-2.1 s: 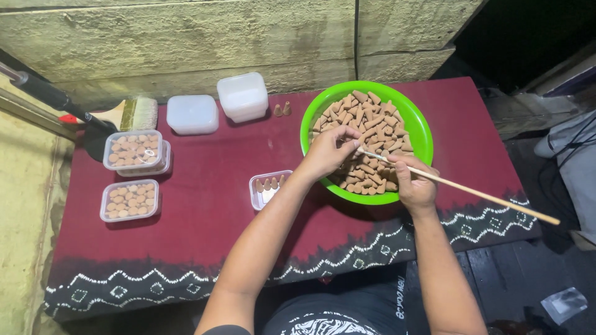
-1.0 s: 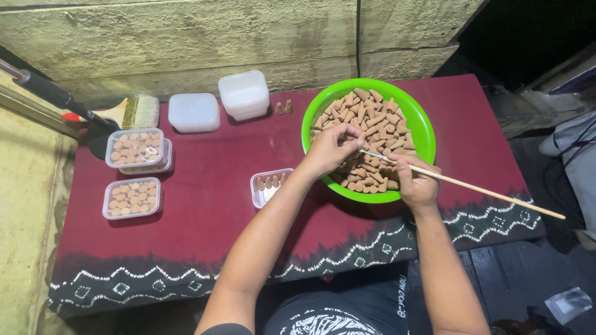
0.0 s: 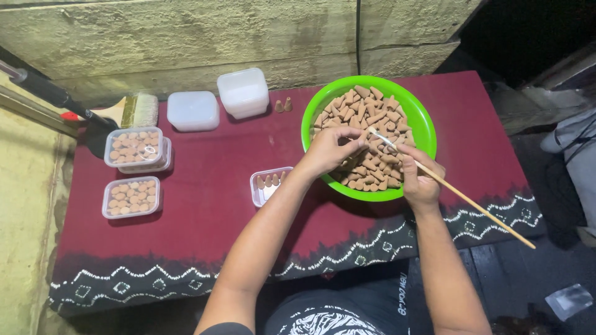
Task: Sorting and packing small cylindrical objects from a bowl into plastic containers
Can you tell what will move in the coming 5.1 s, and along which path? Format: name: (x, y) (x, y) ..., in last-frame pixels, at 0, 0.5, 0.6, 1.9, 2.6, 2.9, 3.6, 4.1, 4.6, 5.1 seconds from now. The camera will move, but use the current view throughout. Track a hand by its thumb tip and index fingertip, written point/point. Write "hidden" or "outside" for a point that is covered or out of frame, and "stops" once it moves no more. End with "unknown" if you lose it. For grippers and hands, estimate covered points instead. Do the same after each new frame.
long thin wooden paintbrush: (452, 188) (462, 185) (454, 187) (456, 192) (450, 201) (452, 196) (460, 191) (455, 189) stops
small brown incense cone: (364, 138) (362, 137) (363, 136) (360, 139) (361, 137) (361, 136) (271, 180) hidden hidden hidden
left hand: (363, 142)/(366, 134) (364, 143)/(367, 132) (362, 143)/(363, 128) (357, 132)/(360, 130) (359, 128)/(356, 133) (357, 130)/(357, 130) (263, 179)/(265, 169) (260, 190)/(259, 193) (264, 192)/(264, 183) (263, 194)/(261, 189)
right hand: (407, 152)/(399, 144) (405, 154)/(395, 151) (400, 156)/(391, 150) (398, 163)/(390, 160) (397, 162)/(389, 160) (402, 156)/(394, 154) (405, 155)/(398, 151) (402, 156)/(394, 151) stops

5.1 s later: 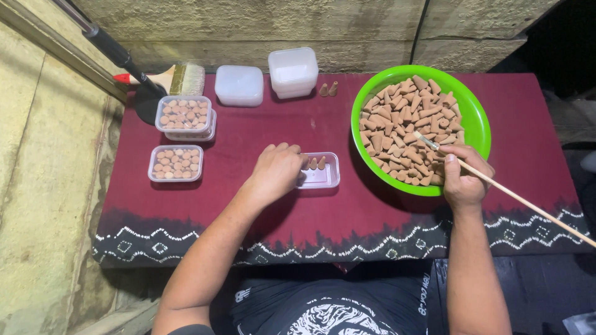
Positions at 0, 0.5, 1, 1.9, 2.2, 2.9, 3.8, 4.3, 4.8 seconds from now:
long thin wooden paintbrush: (508, 192) (515, 192) (472, 158) (473, 170) (471, 169) (479, 169) stops
left hand: (300, 176)/(299, 171) (307, 152)/(294, 164) (390, 166)/(391, 160) (418, 112)/(417, 103) (447, 132)/(440, 111) (425, 174)/(426, 165) (436, 158)/(424, 154) (430, 111)/(427, 93) (415, 146)/(417, 140)
right hand: (451, 154)/(442, 150) (461, 153)/(452, 148) (470, 134)/(472, 116) (468, 137)/(462, 126) (468, 141)/(462, 129) (471, 140)/(463, 126) (473, 144)/(461, 128) stops

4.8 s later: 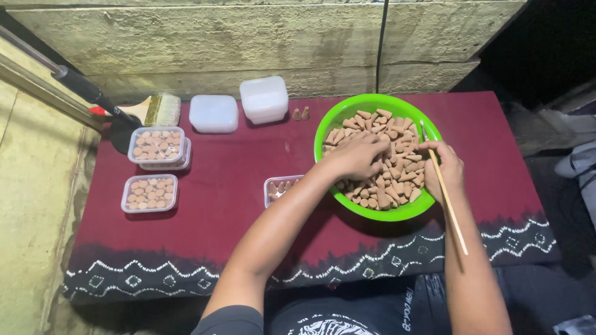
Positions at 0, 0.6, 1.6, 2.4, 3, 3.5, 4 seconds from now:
left hand: (382, 165)/(383, 159) (403, 172)/(387, 153) (376, 141)/(381, 114) (390, 204)/(403, 176) (364, 144)/(368, 133) (410, 187)/(421, 182) (417, 183)/(417, 177)
right hand: (435, 163)/(421, 145) (434, 165)/(419, 148) (433, 164)/(418, 148) (434, 164)/(418, 147) (434, 164)/(421, 146) (444, 161)/(426, 146) (457, 160)/(447, 140)

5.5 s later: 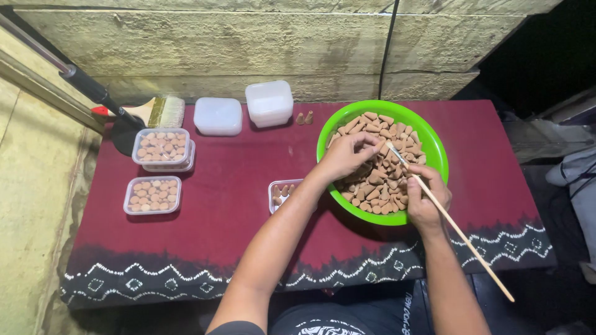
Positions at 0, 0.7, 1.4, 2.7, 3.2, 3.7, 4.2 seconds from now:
right hand: (414, 178)/(413, 170) (401, 178)/(398, 172) (409, 175)/(406, 169) (402, 180)/(398, 174) (403, 180)/(398, 175) (413, 178)/(407, 171) (404, 181)/(398, 176)

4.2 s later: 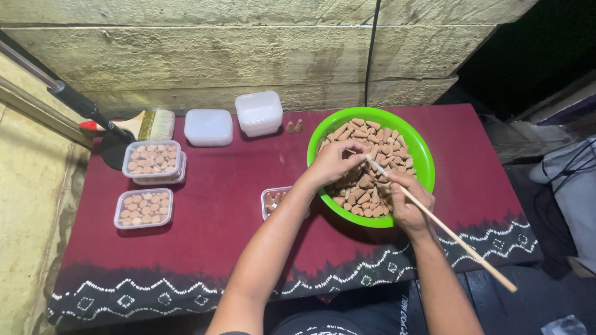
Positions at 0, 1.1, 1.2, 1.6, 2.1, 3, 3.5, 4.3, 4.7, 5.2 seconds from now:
long thin wooden paintbrush: (441, 223) (437, 223) (442, 222) (446, 221) (466, 212) (471, 202) stops
small brown incense cone: (372, 154) (370, 155) (369, 154) (369, 153) (372, 153) (287, 169) (282, 202) hidden hidden (278, 209)
left hand: (365, 156)/(369, 149) (367, 157)/(372, 149) (365, 156)/(371, 148) (365, 155)/(372, 147) (366, 152)/(371, 144) (281, 168)/(286, 156) (283, 210)/(284, 207) (286, 210)/(283, 203) (287, 211)/(286, 202) (279, 207)/(276, 198)
right hand: (393, 183)/(386, 179) (397, 181)/(393, 174) (395, 180)/(388, 175) (393, 181)/(387, 177) (415, 176)/(407, 172) (421, 172)/(416, 167) (419, 171)/(413, 167) (416, 173)/(410, 168) stops

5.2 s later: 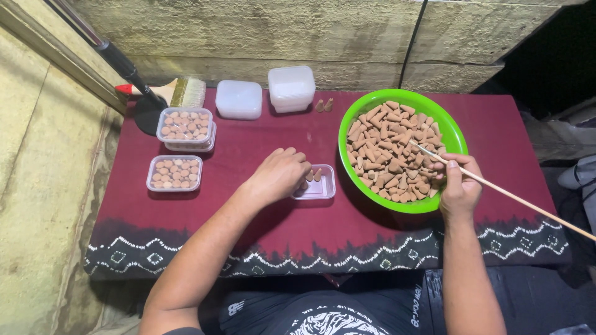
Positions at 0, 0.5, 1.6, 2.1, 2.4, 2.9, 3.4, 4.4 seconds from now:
long thin wooden paintbrush: (507, 193) (507, 193) (512, 194) (510, 195) (508, 195) (499, 195) (490, 202) (490, 204)
left hand: (305, 185)/(303, 176) (306, 185)/(304, 173) (311, 178)/(304, 166) (387, 152)/(388, 145) (409, 151)/(405, 149) (404, 136)/(409, 127) (404, 136)/(410, 131) (407, 135)/(415, 129)
right hand: (450, 161)/(443, 157) (450, 162)/(444, 157) (457, 161)/(452, 155) (474, 158)/(465, 150) (469, 160)/(460, 152) (454, 160)/(449, 154) (450, 161)/(444, 152) (449, 159)/(442, 152)

